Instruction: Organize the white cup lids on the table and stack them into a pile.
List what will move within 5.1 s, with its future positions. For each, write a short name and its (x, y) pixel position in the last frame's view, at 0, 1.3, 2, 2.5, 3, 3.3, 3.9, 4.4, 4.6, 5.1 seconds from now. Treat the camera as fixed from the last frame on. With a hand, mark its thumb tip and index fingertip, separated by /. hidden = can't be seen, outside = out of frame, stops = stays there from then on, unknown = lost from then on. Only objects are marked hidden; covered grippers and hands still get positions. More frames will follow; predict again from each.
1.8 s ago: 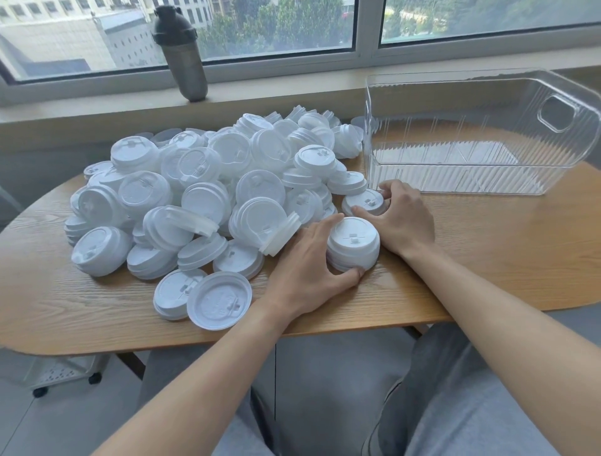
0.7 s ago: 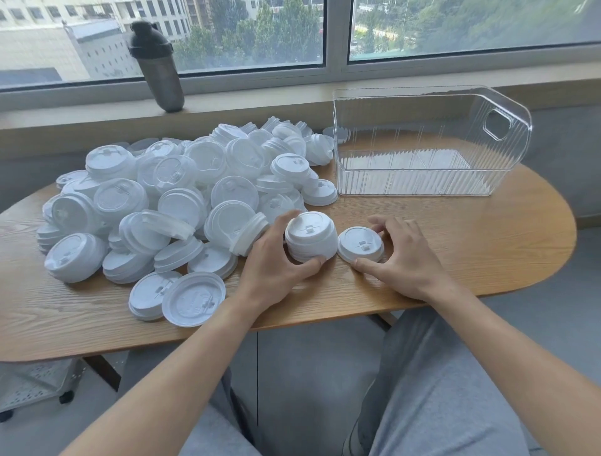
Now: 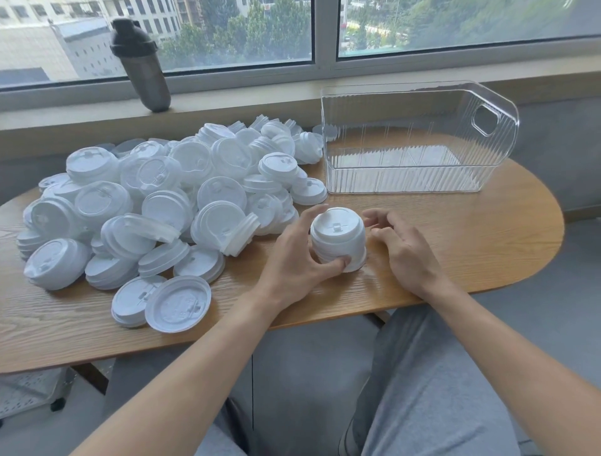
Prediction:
tall stack of white cup lids: (338, 237) (315, 253) (260, 273) (264, 271) (317, 260) (339, 262) (334, 257) stops
white cup lid: (177, 304) (177, 304) (188, 300) (200, 288) (271, 254) (316, 241) (330, 238) hidden hidden hidden
left hand: (349, 259)/(328, 207) (255, 298)/(254, 260) (180, 339)/(157, 267) (195, 324)/(171, 257) (280, 281)/(262, 223) (331, 260)/(315, 208) (328, 263)/(321, 216) (338, 265)/(321, 222) (336, 261)/(319, 222) (335, 267)/(316, 224)
right hand: (377, 230)/(361, 219) (306, 286)/(322, 224) (253, 312)/(267, 237) (256, 309)/(269, 237) (308, 295)/(322, 230) (321, 292)/(333, 227) (321, 285)/(339, 229) (325, 282)/(348, 218) (344, 252)/(346, 216) (328, 266)/(343, 223)

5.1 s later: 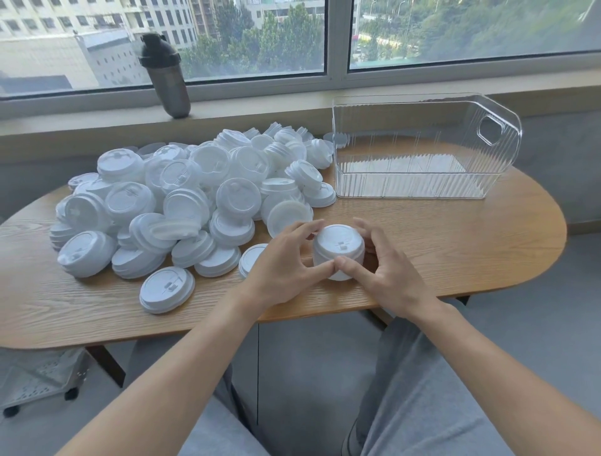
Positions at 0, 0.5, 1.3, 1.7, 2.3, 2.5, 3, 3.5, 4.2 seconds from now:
tall stack of white cup lids: (339, 251) (307, 256) (254, 262) (270, 262) (328, 258) (324, 259) (322, 253) stops
short stack of white cup lids: (167, 290) (167, 290) (138, 301) (167, 274) (300, 243) (318, 246) (321, 241) hidden hidden
left hand: (343, 262)/(326, 223) (222, 262)/(221, 242) (159, 312)/(141, 269) (188, 287)/(168, 245) (314, 260)/(305, 216) (329, 262)/(324, 216) (325, 266)/(310, 222) (322, 263)/(318, 223) (278, 275)/(277, 244)
right hand: (336, 261)/(351, 223) (289, 283)/(314, 234) (232, 293)/(256, 236) (249, 291)/(274, 236) (301, 281)/(329, 226) (305, 284)/(333, 225) (314, 277)/(326, 236) (311, 273)/(334, 227) (307, 282)/(333, 223)

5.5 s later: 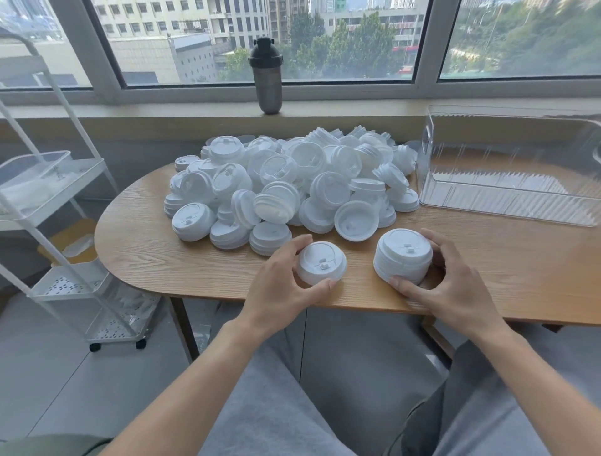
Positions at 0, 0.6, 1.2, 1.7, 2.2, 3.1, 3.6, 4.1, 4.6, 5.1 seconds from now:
tall stack of white cup lids: (403, 257) (412, 252) stops
short stack of white cup lids: (321, 263) (411, 238) hidden hidden hidden hidden hidden hidden hidden hidden
short stack of white cup lids: (356, 220) (356, 220) (356, 220) (356, 220) (358, 221) (408, 206) (426, 215) (428, 219) (427, 224) (438, 217)
left hand: (336, 284)/(311, 238) (414, 259)/(399, 212) (410, 260)/(398, 215) (395, 253)/(383, 220) (366, 242)/(352, 200) (416, 217)/(395, 194) (373, 229)/(375, 220) (374, 232)/(376, 228) (375, 232)/(377, 229) (382, 225)/(380, 226)
right hand: (391, 286)/(414, 233) (396, 277)/(421, 232) (431, 245)/(424, 229) (410, 262)/(426, 226) (458, 205)/(430, 213) (403, 222)/(418, 185) (411, 230)/(436, 195) (413, 228)/(434, 207) (425, 236)/(439, 202) (427, 226)/(447, 205)

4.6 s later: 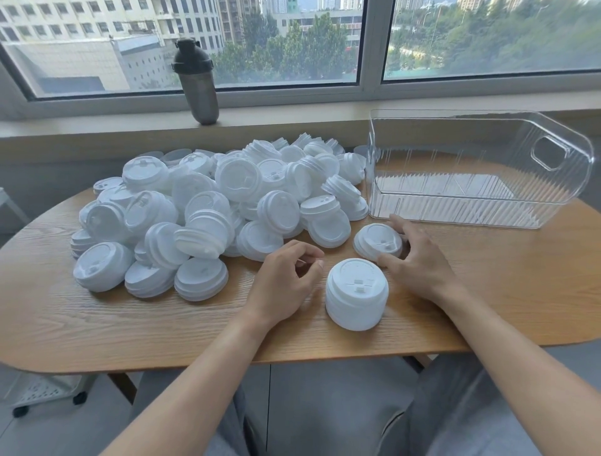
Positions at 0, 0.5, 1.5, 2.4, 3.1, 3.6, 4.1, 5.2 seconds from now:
tall stack of white cup lids: (356, 293) (356, 293) (347, 265) (342, 259) stops
short stack of white cup lids: (377, 242) (387, 236) (349, 246) hidden hidden hidden hidden hidden
left hand: (320, 261)/(322, 256) (324, 254)/(325, 252) (358, 286)/(341, 232) (350, 266)/(328, 230) (349, 275)/(327, 230) stops
right hand: (376, 257)/(388, 216) (376, 247)/(395, 222) (343, 263)/(359, 228) (351, 256)/(352, 229) (372, 256)/(385, 222) (368, 251)/(393, 225) (368, 252)/(386, 231) (376, 244)/(368, 230)

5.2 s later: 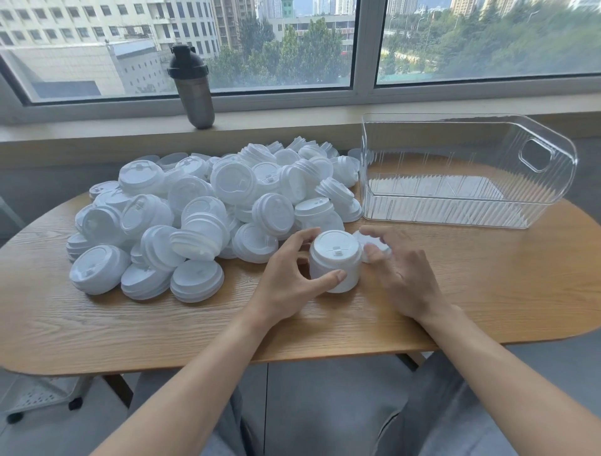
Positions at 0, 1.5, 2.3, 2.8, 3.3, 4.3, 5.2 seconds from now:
tall stack of white cup lids: (335, 260) (339, 255) (338, 256) (314, 261) (300, 260) (298, 260) (302, 263)
white cup lid: (372, 245) (337, 238) hidden hidden hidden hidden hidden
short stack of white cup lids: (314, 210) (314, 210) (314, 210) (314, 210) (310, 209) (365, 257) (356, 262)
left hand: (342, 273)/(321, 229) (337, 267)/(318, 226) (339, 265)/(324, 230) (322, 275)/(306, 235) (311, 272)/(292, 227) (310, 271)/(292, 228) (314, 275)/(298, 229)
right hand: (368, 245)/(361, 231) (335, 262)/(348, 223) (350, 252)/(352, 229) (348, 253)/(357, 223) (308, 242)/(331, 205) (348, 271)/(381, 223) (356, 272)/(367, 236)

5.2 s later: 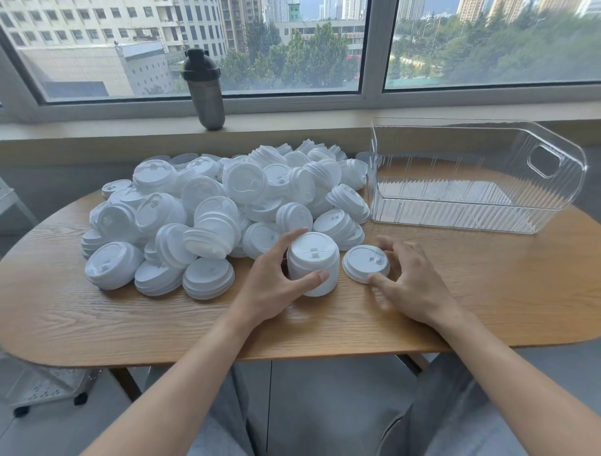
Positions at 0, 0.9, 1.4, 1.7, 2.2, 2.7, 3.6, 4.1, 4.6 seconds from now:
short stack of white cup lids: (366, 263) (368, 256) (321, 245) (318, 249) hidden hidden hidden hidden hidden
short stack of white cup lids: (332, 227) (332, 227) (332, 227) (332, 227) (332, 227) (332, 222) (371, 236) (373, 260) (370, 265)
right hand: (365, 274)/(376, 239) (362, 272)/(377, 238) (320, 261)/(331, 226) (316, 267)/(328, 229) (333, 244)/(336, 224) (326, 243)/(346, 207) (365, 252)/(385, 226) (367, 271)/(386, 232) (360, 278)/(383, 241)

